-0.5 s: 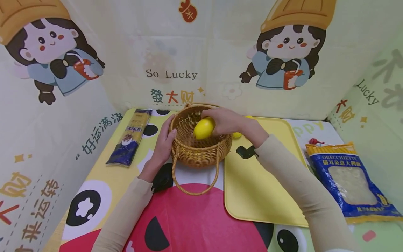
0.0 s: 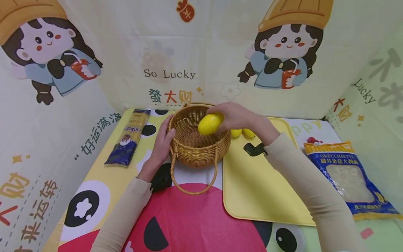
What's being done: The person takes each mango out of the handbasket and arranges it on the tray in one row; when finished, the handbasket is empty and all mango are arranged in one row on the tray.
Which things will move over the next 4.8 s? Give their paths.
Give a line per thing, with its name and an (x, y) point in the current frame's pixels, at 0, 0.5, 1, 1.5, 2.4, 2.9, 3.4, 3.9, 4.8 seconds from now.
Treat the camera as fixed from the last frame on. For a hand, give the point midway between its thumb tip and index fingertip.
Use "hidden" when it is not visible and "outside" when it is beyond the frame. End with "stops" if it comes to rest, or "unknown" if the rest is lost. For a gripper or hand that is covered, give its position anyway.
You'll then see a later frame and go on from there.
yellow mango with greenish tip: (210, 124) (224, 114) (245, 106) (265, 106) (266, 120) (266, 124) stops
right hand: (212, 123) (224, 115) (247, 107) (267, 108) (269, 119) (269, 120) (271, 119) (270, 111) (224, 105)

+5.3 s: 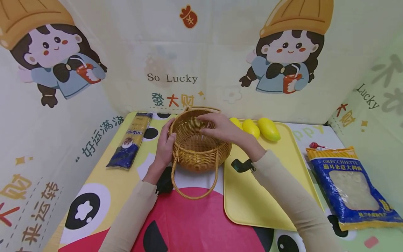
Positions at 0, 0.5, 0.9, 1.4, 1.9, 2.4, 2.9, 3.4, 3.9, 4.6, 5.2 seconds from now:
yellow mango: hidden hidden hidden hidden (190, 147) (190, 139) (190, 128) (200, 117) (217, 107) (260, 95) (278, 111)
right hand: (198, 125) (188, 145) (190, 152) (190, 151) (192, 147) (191, 138) (193, 128) (204, 117) (221, 106) (264, 94) (282, 111)

